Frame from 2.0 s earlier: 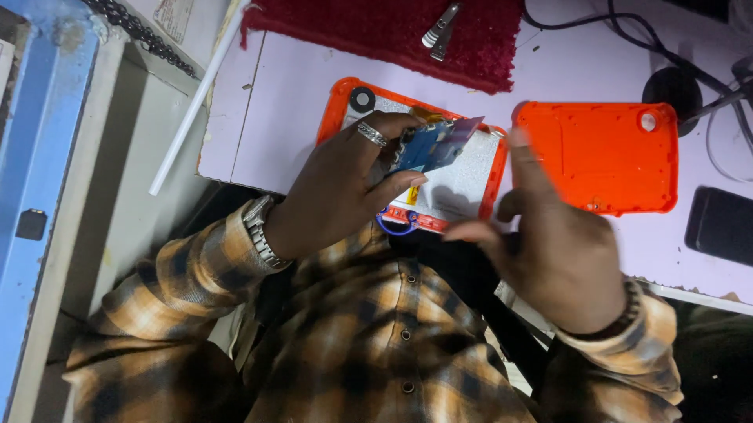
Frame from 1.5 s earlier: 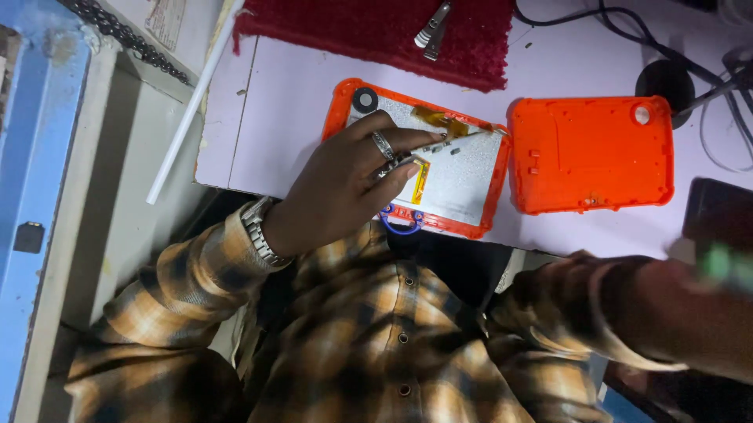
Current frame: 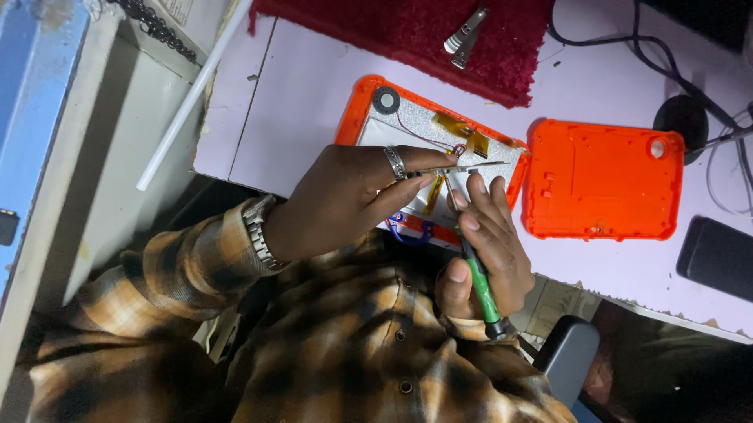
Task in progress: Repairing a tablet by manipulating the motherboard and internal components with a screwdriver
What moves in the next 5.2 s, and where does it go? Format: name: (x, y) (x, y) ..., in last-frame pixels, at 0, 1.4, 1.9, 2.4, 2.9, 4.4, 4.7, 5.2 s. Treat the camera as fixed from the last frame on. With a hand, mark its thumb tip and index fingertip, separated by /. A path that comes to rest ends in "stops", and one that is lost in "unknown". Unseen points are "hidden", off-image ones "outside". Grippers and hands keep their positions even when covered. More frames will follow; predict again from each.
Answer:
blue circuit board: (449, 170) (450, 172) (450, 171) (450, 171) (450, 166) (436, 145) stops
green-handled screwdriver: (475, 268) (497, 270) (493, 268) (493, 267) (492, 259) (565, 88) (550, 92) (545, 86)
left hand: (426, 185)/(452, 159) (424, 183)/(453, 160) (428, 181)/(452, 164) (427, 183)/(450, 162) (427, 179)/(450, 155) (410, 152)/(416, 121) stops
right hand: (460, 272)/(465, 220) (488, 278)/(489, 228) (487, 270)/(484, 219) (484, 269)/(482, 216) (485, 263)/(485, 213) (516, 103)/(505, 86) (501, 107)/(493, 89) (492, 102)/(489, 88)

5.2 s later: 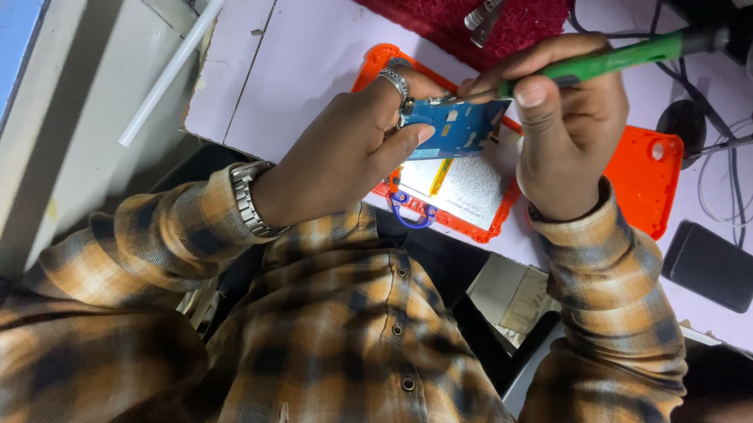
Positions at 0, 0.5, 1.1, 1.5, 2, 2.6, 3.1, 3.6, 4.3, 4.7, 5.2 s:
green-handled screwdriver: (582, 68) (558, 96) (549, 87) (549, 84) (561, 78) (550, 65) (549, 72) (554, 79) (605, 92) (584, 93) (551, 103)
right hand: (526, 80)/(519, 68) (508, 103)/(501, 79) (493, 105)/(483, 83) (490, 91)/(485, 81) (508, 92)/(502, 73) (491, 83)/(489, 72) (496, 88)/(491, 71) (494, 90)/(489, 79) (542, 99)/(517, 104) (521, 128)/(556, 38) (554, 110)/(583, 73)

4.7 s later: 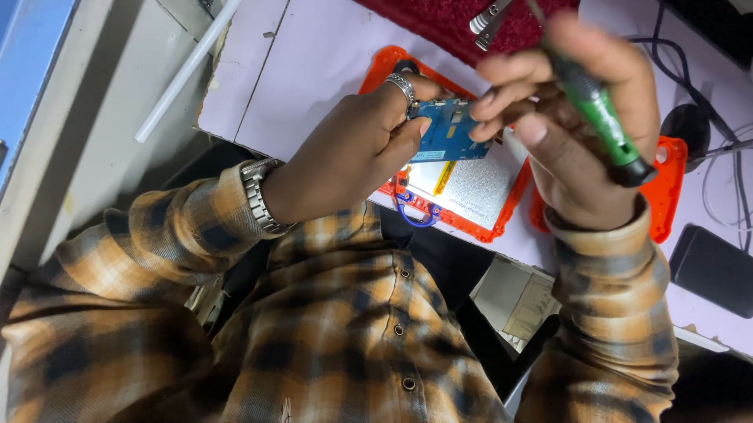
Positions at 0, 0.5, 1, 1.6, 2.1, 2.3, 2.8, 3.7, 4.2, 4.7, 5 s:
blue circuit board: (449, 130) (452, 132) (448, 131) (444, 136) (440, 138) (430, 138) (427, 138) (427, 135) (436, 144) (441, 136) (436, 134)
green-handled screwdriver: (585, 94) (553, 103) hidden hidden outside outside outside (620, 8) (631, 24) (526, 150) (506, 143)
left hand: (421, 123)/(439, 103) (421, 124)/(438, 113) (420, 129)/(430, 112) (417, 128)/(430, 112) (418, 131)/(435, 112) (409, 113)/(419, 120) (407, 105)/(399, 128) (402, 110)/(403, 122) (424, 123)/(433, 111) stops
right hand: (523, 128)/(558, 40) (556, 110)/(583, 74) (432, 96)/(464, 82) (414, 96)/(440, 70) (402, 106)/(442, 74) (409, 99)/(474, 91) (414, 103)/(476, 99) (420, 112)/(479, 106) (422, 112)/(491, 117) (466, 140)/(465, 146) (446, 127)/(435, 149)

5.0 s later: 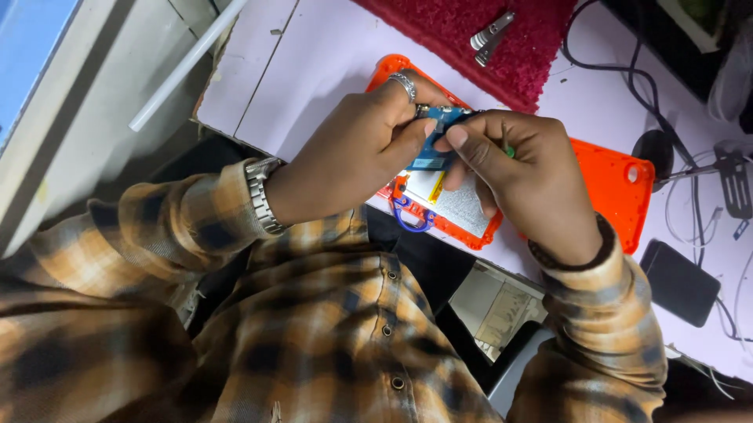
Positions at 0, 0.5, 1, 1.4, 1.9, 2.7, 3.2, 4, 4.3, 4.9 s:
green-handled screwdriver: (508, 149) (493, 149) (480, 143) (487, 139) (495, 135) (495, 138) (496, 140) (499, 141) (504, 141) (512, 140)
clear plastic film: hidden hidden hidden hidden (445, 148) (451, 133) (447, 144) (441, 158) (447, 158) (447, 163)
left hand: (425, 124)/(439, 112) (421, 137)/(434, 113) (433, 135)/(444, 114) (429, 129)/(439, 109) (428, 124)/(439, 106) (431, 130)/(438, 104) (434, 141)/(443, 105) (431, 128)/(439, 111) (430, 132)/(440, 110) (434, 125)/(431, 113)
right hand: (452, 130)/(438, 151) (439, 130)/(435, 154) (440, 137)/(444, 162) (445, 141)/(456, 163) (453, 144)/(467, 164) (497, 101)/(469, 160) (447, 124)/(439, 156) (450, 146)/(470, 177) (456, 153)/(486, 181) (463, 138)/(476, 180)

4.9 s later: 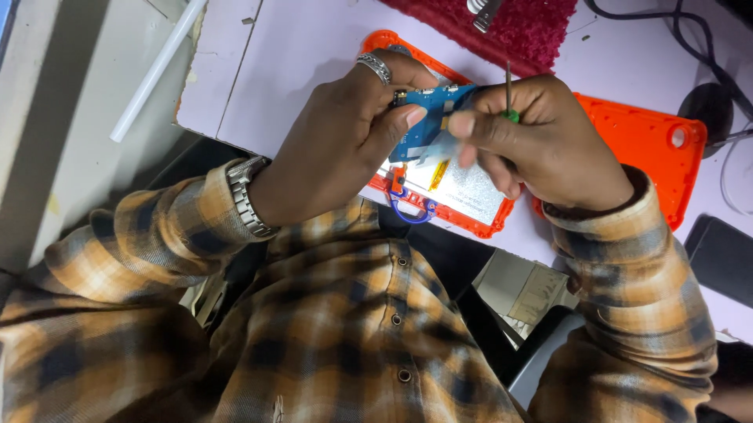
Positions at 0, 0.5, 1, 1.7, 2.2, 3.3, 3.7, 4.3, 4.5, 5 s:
green-handled screwdriver: (511, 116) (515, 107) (534, 104) (506, 127) (495, 136) (514, 132) (519, 134) (571, 114) (524, 125) (518, 117)
clear plastic film: (438, 148) (436, 138) (439, 135) (443, 145) (438, 152) (464, 153) (467, 154) (472, 137) (458, 150) (465, 142)
left hand: (415, 107)/(416, 93) (417, 124)/(425, 85) (424, 122)/(424, 84) (430, 139)/(431, 88) (424, 129)/(435, 85) (425, 129)/(435, 86) (418, 125)/(433, 87) (425, 129)/(436, 86) (431, 140)/(437, 93) (429, 126)/(435, 86)
right hand: (453, 119)/(473, 164) (464, 105)/(440, 123) (475, 108)/(461, 122) (451, 102)/(451, 155) (442, 135)/(461, 164) (456, 150)/(491, 166) (464, 153)/(502, 170) (522, 83)/(522, 149) (456, 111)/(485, 133) (475, 116)/(496, 139)

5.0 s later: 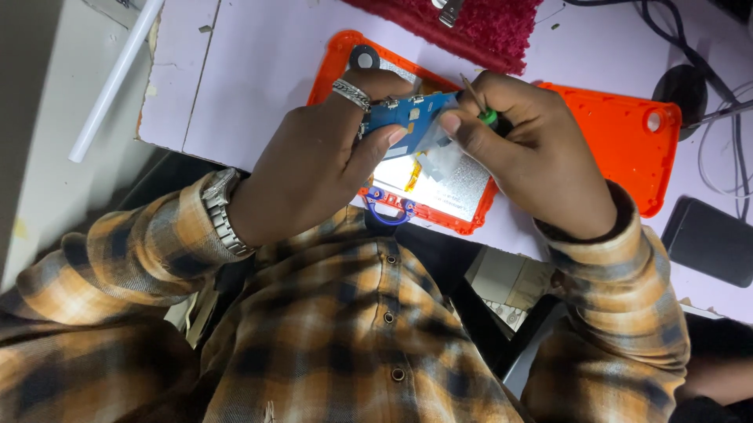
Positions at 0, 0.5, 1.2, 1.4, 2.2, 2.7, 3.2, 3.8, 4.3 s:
green-handled screwdriver: (488, 116) (500, 128) (510, 135) (509, 131) (498, 162) (497, 174) (505, 180) (511, 185) (520, 187)
clear plastic film: (438, 143) (437, 143) (442, 142) (443, 144) (445, 149) (448, 153) (451, 161) (453, 165) (458, 168)
left hand: (397, 131)/(403, 89) (394, 120)/(385, 102) (396, 114)/(382, 94) stops
right hand: (446, 117)/(468, 139) (451, 122)/(476, 155) (460, 126)/(472, 164) (459, 129)/(460, 162) (450, 168)/(486, 195) (456, 184)/(489, 196) (467, 191)/(503, 203) (473, 197)/(496, 202) (484, 199)/(494, 197)

